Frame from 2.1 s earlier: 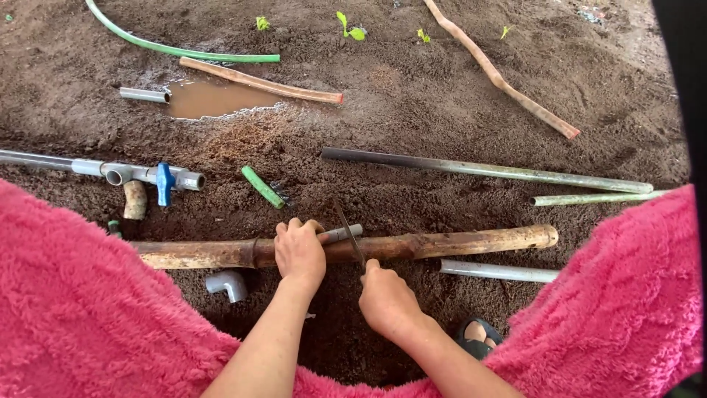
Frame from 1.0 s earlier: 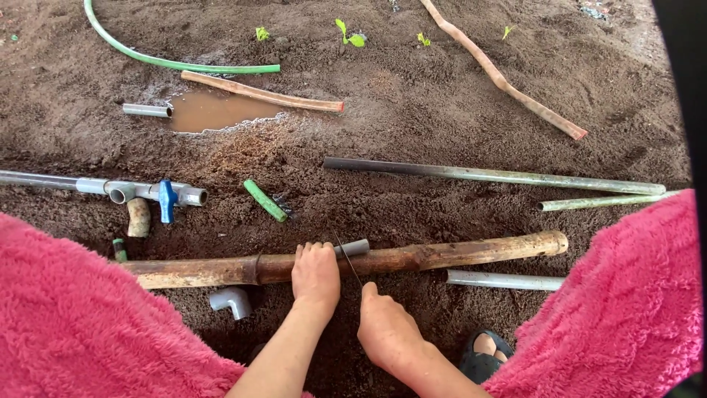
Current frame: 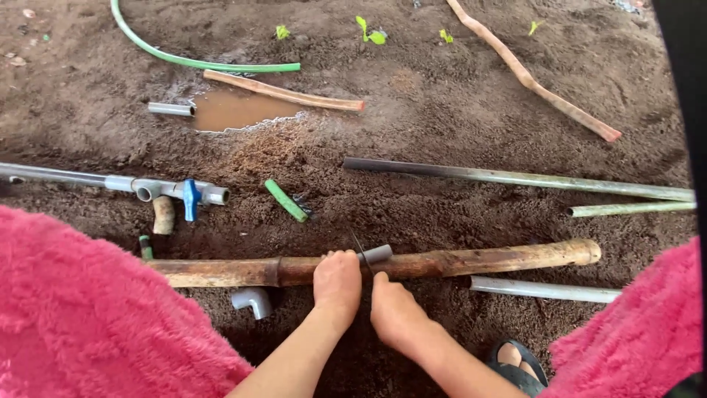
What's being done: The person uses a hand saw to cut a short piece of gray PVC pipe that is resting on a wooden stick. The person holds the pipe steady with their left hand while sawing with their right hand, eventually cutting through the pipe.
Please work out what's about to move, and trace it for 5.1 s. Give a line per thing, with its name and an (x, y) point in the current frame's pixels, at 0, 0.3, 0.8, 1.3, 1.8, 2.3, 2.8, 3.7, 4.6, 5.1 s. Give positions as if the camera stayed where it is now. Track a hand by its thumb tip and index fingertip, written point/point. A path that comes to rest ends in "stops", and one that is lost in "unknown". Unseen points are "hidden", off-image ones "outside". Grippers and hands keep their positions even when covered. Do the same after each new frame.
small hand saw: (366, 259) (368, 263) (366, 255) (364, 272) (369, 259) (375, 261) (367, 249) (366, 244) (373, 263) (374, 264)
right hand: (382, 295)/(380, 297) (383, 299)/(381, 299) (380, 287)/(378, 295) (381, 317)/(377, 320) (384, 290)/(379, 302) (391, 299)/(385, 305) (388, 304)/(386, 297) (386, 268)/(367, 305) (399, 323)/(382, 269) (401, 328)/(383, 272)

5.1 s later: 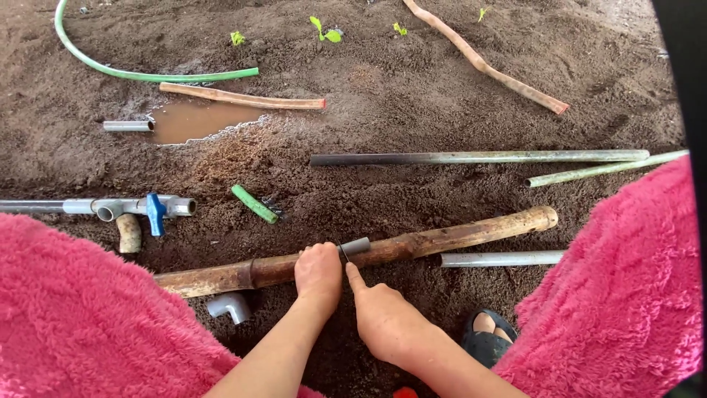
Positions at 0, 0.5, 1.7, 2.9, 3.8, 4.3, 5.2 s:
small hand saw: (345, 256) (345, 252) (346, 251) (341, 246) (342, 246) (342, 244) (349, 243)
right hand: (375, 314)/(355, 264) (368, 300)/(350, 257) (365, 296)/(352, 256) (360, 284)/(348, 249) (359, 281)/(346, 246) (349, 276)/(359, 236) (371, 277)/(367, 284)

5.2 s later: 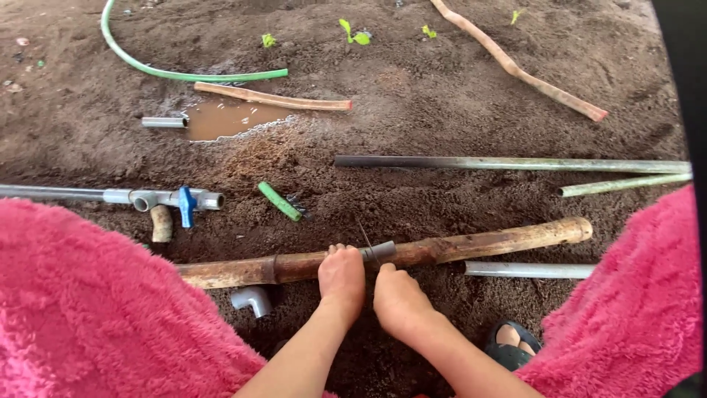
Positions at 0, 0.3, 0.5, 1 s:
small hand saw: (369, 244) (369, 244) (370, 247) (371, 260)
right hand: (390, 279)/(385, 286) (394, 290)/(391, 285) (399, 297)/(394, 287) (399, 308)/(392, 301)

